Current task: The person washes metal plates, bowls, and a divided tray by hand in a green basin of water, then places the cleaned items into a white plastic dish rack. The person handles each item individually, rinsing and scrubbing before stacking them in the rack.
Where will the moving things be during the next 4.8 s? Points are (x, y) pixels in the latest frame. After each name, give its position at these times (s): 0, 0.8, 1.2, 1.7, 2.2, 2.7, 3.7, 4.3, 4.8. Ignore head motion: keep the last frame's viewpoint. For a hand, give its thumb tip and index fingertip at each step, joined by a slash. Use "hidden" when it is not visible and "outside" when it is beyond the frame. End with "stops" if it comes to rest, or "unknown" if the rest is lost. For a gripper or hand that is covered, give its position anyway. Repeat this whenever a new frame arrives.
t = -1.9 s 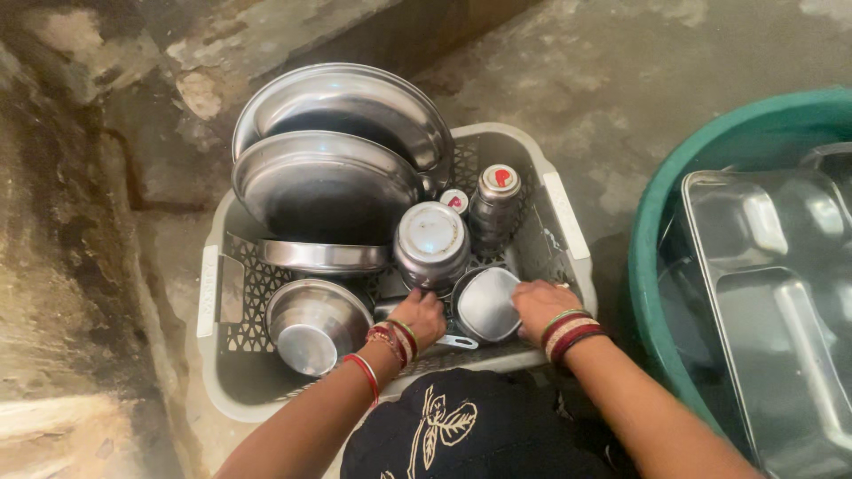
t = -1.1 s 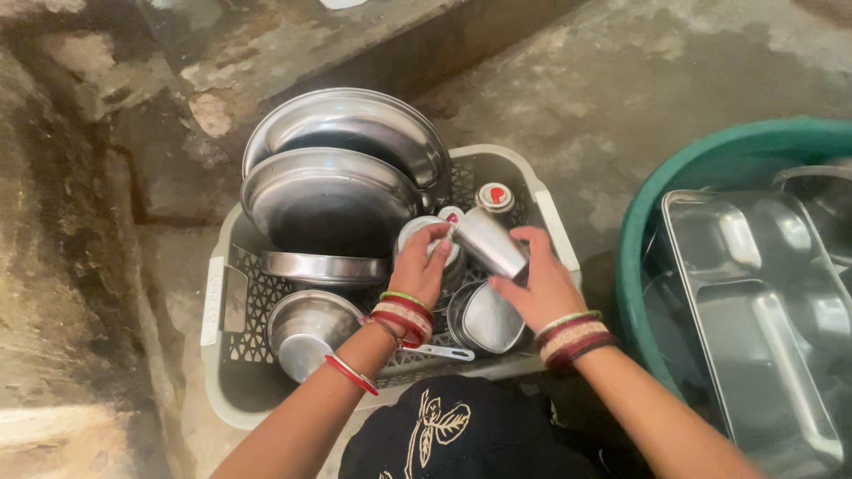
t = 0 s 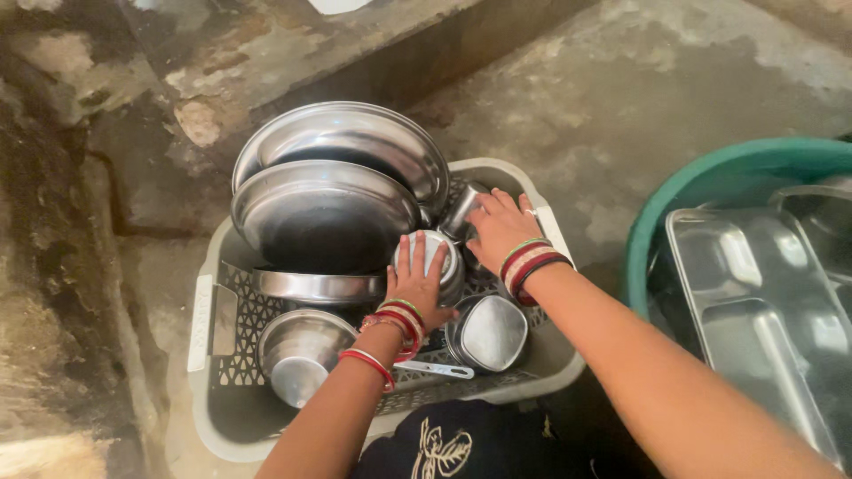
small round steel plate: hidden outside outside (836, 405) (790, 403) (785, 353) outside (785, 379) (799, 372)
left hand: (453, 318)/(442, 241) (551, 322)/(538, 279) (804, 458)/(780, 396) (748, 441)/(834, 395) (716, 428)/(733, 378) (771, 346)/(775, 324) outside (722, 354)/(721, 301) (730, 344)/(727, 309)
right hand: (473, 246)/(473, 220) (848, 423)/(844, 406) (835, 470)/(837, 464) (754, 437)/(781, 385) (738, 446)/(722, 397) outside outside outside (757, 378)/(766, 333)

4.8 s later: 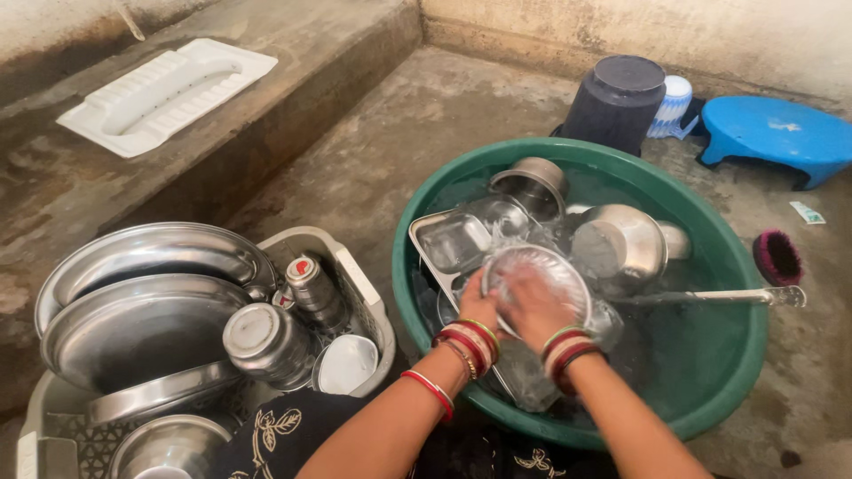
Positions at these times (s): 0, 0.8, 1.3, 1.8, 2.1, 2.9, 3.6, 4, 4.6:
small round steel plate: (535, 293) (540, 281) (563, 312) (553, 300) (564, 313) (568, 309) (565, 294) (544, 260) (408, 197)
left hand: (497, 292)/(491, 269) (526, 274)/(517, 249) (524, 380)/(513, 339) (524, 376)/(510, 343) (521, 376)/(511, 342) (519, 374)/(510, 344) (523, 373)/(513, 344) (537, 328)/(511, 284) (374, 197)/(364, 199)
right hand: (504, 307)/(504, 275) (533, 332)/(536, 283) (554, 352)/(534, 310) (567, 343)/(564, 313) (549, 344)/(543, 322) (561, 342)/(552, 324) (559, 340)/(556, 318) (555, 268)/(564, 258) (454, 210)/(455, 192)

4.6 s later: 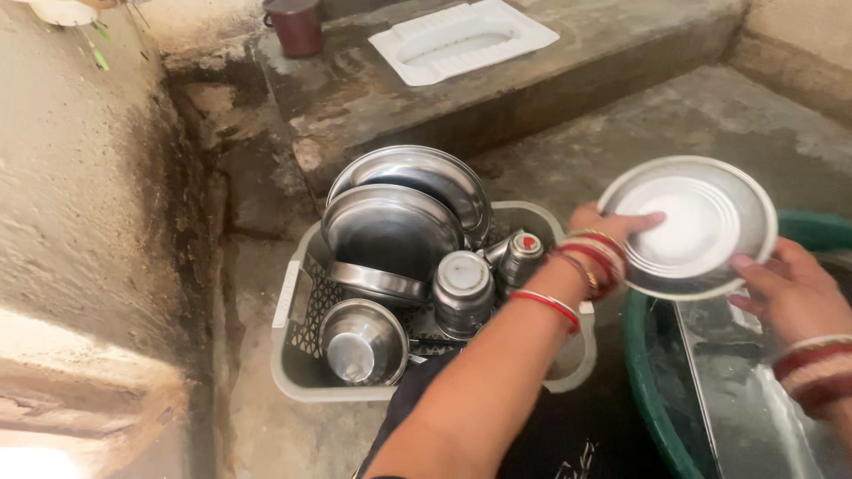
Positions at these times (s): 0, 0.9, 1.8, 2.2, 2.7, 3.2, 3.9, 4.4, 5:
small round steel plate: (686, 226) (381, 234) hidden hidden hidden hidden hidden hidden hidden
wide steel bowl: outside outside outside outside (820, 396) (788, 398) (781, 388) (798, 387) (812, 414)
left hand: (660, 214)/(627, 207) (444, 241)/(452, 206) (721, 432)/(718, 381) (738, 440)/(735, 395) (743, 434)/(758, 376) (744, 374)/(739, 353) (713, 379)/(731, 339) (746, 385)/(729, 356) (773, 357)/(759, 372)
right hand: (738, 263)/(743, 241) (798, 339)/(788, 318) outside outside (784, 453)/(792, 430) (716, 403)/(720, 366) (768, 464)/(758, 427) (815, 462)/(801, 431) outside

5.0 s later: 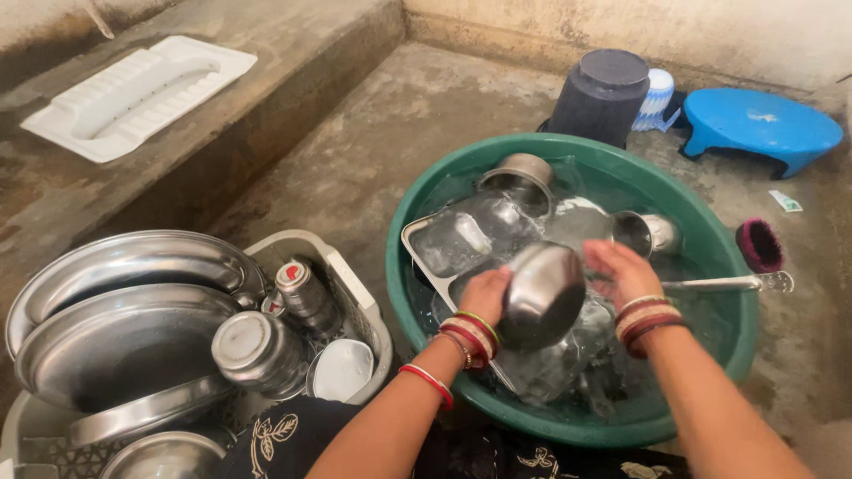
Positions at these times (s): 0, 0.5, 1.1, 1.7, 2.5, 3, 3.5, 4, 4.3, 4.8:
wide steel bowl: (542, 294) (522, 284) (574, 294) (528, 269) (527, 265) (560, 273) (570, 264) (568, 267) (562, 257) (554, 256)
left hand: (504, 267)/(507, 281) (478, 260)/(482, 256) (533, 276)/(539, 272) (508, 250)/(508, 243) (501, 234)/(525, 240) (520, 242)/(521, 258) (507, 240)/(505, 267) (522, 260)/(515, 281) (512, 246)/(517, 261) (506, 245)/(507, 254)
right hand: (606, 256)/(593, 254) (594, 251)/(573, 252) (607, 247)/(580, 252) (515, 266)/(515, 234) (517, 266)/(513, 234) (599, 227)/(564, 247) (623, 228)/(583, 240) (628, 219)/(599, 221) (631, 216)/(605, 217) (621, 217)/(598, 219)

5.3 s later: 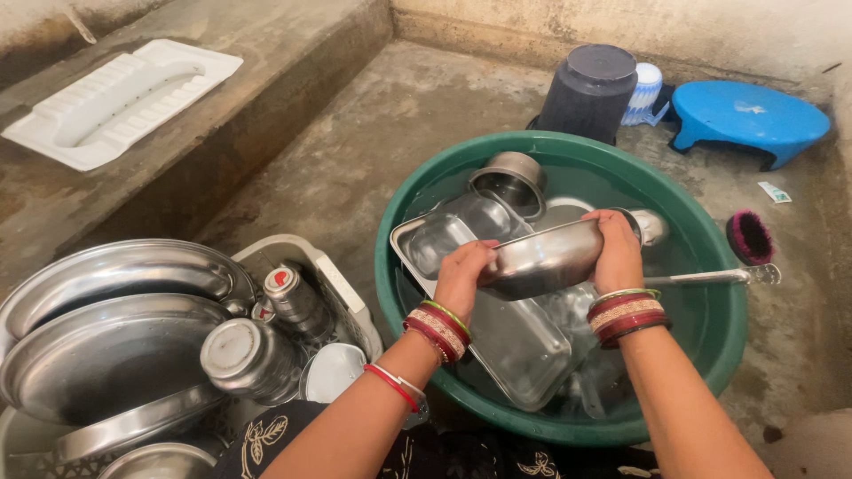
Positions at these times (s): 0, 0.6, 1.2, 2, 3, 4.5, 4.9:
wide steel bowl: (543, 259) (508, 266) (519, 277) (567, 283) (571, 276) (731, 154) (731, 77)
left hand: (485, 251)/(497, 250) (477, 260)/(455, 231) (467, 260)/(468, 236) (524, 359)/(503, 312) (514, 408)/(508, 345) (506, 364)/(499, 333) (507, 365)/(498, 337)
right hand: (609, 217)/(585, 219) (599, 286)/(589, 274) (474, 299)/(463, 263) (548, 332)/(545, 310) (536, 319)/(543, 302) (751, 225)/(760, 222) (743, 182)/(750, 173)

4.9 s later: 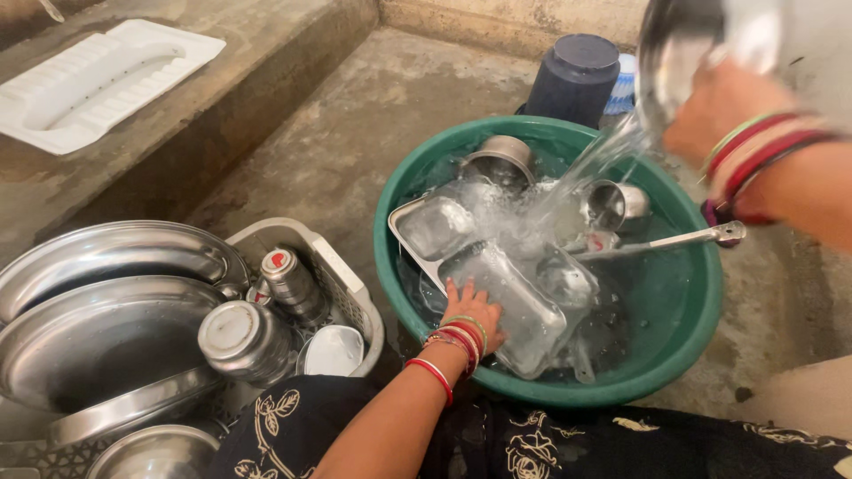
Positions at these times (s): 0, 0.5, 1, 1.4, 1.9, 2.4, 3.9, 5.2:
wide steel bowl: (710, 60) (616, 249) (552, 277) (566, 279) (675, 217) (733, 59) (518, 266) (370, 192)
left hand: (504, 338)/(494, 313) (503, 336)/(494, 311) (503, 340)/(492, 311) (503, 341)/(497, 315) (511, 342)/(505, 317) (521, 330)/(511, 310) (497, 282)/(467, 244) (338, 202)/(308, 179)
right hand: (720, 155)/(726, 147) (593, 299)/(591, 297) (529, 335)/(524, 311) (568, 330)/(549, 312) (675, 265)/(648, 258) (723, 168)/(729, 153) (512, 312)/(509, 303) (437, 208)/(452, 191)

